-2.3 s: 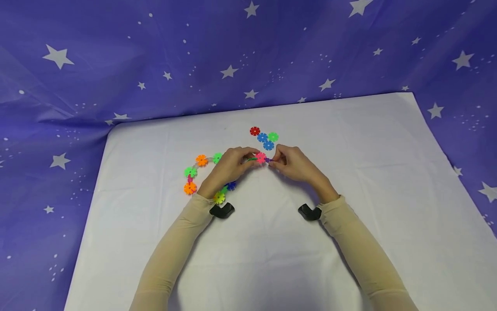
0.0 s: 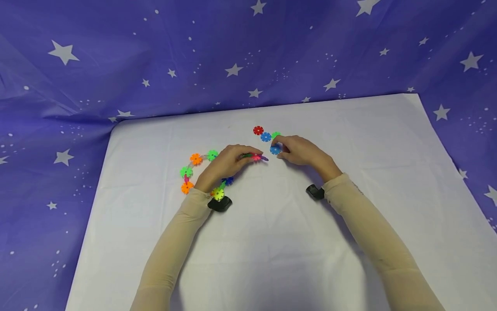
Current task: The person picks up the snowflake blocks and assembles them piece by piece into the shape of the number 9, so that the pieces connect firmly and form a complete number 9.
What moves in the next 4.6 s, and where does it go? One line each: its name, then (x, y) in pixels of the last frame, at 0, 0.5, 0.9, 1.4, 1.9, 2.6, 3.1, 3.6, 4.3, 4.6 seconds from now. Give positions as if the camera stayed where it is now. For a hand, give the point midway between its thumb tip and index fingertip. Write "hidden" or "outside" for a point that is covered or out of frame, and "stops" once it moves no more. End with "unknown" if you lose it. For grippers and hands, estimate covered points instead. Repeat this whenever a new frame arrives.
blue snowflake block: (276, 149) (281, 154) (276, 164) (276, 162) (275, 162) (274, 161) (274, 161) (271, 164) stops
right hand: (274, 152) (280, 154) (275, 161) (274, 160) (273, 160) (273, 158) (272, 158) (270, 162) (277, 154) (281, 140)

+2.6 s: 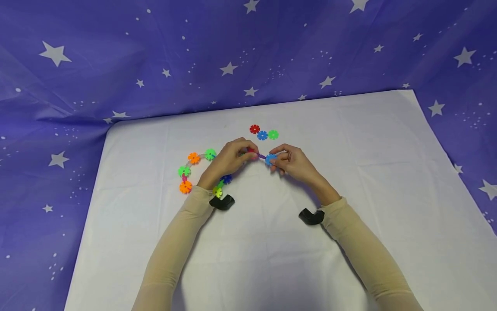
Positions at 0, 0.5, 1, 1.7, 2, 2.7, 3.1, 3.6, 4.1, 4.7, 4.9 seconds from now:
blue snowflake block: (270, 160) (270, 160) (268, 163) (267, 164) (265, 163) (262, 162) (261, 165) (262, 163) (259, 160) stops
red snowflake block: (255, 129) (255, 129) (255, 129) (255, 129) (255, 129) (265, 136) (270, 137) (277, 139) (270, 157) stops
green snowflake block: (273, 135) (273, 135) (273, 135) (273, 135) (273, 135) (275, 135) (277, 137) (281, 139) (284, 141) stops
blue snowflake block: (262, 136) (262, 136) (262, 136) (262, 136) (262, 136) (266, 145) stops
left hand: (256, 155) (256, 155) (257, 158) (259, 158) (258, 160) (257, 159) (261, 166) (263, 164) (259, 161) stops
right hand: (269, 157) (269, 157) (267, 160) (274, 152) (277, 138) (267, 140) (270, 138) (277, 141) (272, 160) stops

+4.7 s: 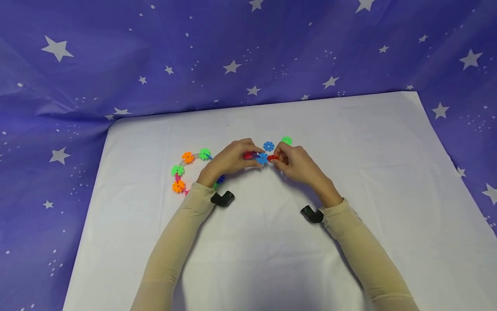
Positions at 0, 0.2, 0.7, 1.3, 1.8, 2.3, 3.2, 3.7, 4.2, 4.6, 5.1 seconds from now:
green snowflake block: (287, 141) (287, 141) (287, 141) (287, 141) (287, 141) (287, 141) (290, 148) (279, 162) (279, 163) (278, 160) (276, 165)
right hand: (273, 162) (273, 162) (271, 162) (274, 164) (276, 165) (284, 153) (289, 149) (279, 162) (277, 162) (277, 160) (276, 166)

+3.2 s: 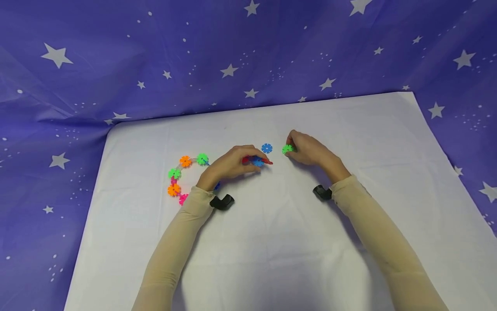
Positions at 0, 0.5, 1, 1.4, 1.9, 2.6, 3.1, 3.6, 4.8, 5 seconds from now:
green snowflake block: (287, 149) (277, 164) (276, 164) (276, 162) (274, 167) (270, 166) stops
blue snowflake block: (266, 149) (266, 149) (266, 149) (266, 149) (266, 149) (266, 149) (268, 149) (269, 151) (280, 166) (279, 166)
right hand: (287, 150) (277, 163) (275, 163) (275, 162) (274, 168) (281, 149) (268, 150) (268, 152) (280, 169) (279, 169)

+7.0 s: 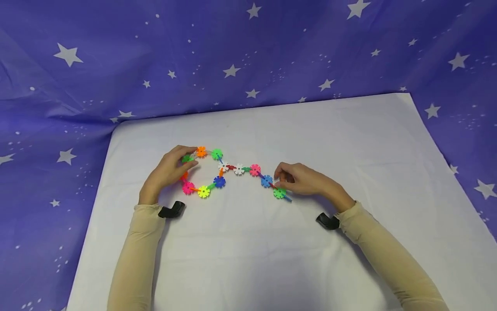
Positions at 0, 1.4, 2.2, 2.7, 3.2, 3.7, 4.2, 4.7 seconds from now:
multicolored snowflake block assembly: (222, 173) (245, 168) (254, 166) (257, 166) (258, 164) (267, 162) stops
purple snowflake block: (261, 175) (273, 191) (267, 197) (270, 196) (271, 195) stops
blue snowflake block: (266, 181) (272, 199) (263, 204) (266, 203) (267, 202) stops
red snowflake block: (273, 187) (272, 208) (259, 213) (261, 211) (263, 209) stops
green snowflake block: (280, 193) (272, 217) (256, 222) (257, 220) (258, 219) (259, 216) (260, 216) (262, 219)
blue snowflake block: (287, 199) (272, 228) (252, 232) (251, 229) (252, 226) (252, 223) (253, 225) (256, 227)
left hand: (192, 156) (211, 160) (223, 158) (235, 182) (261, 224) (258, 220) (258, 221) (260, 227)
right hand: (274, 183) (270, 191) (265, 178) (266, 160) (265, 154) (276, 151) stops

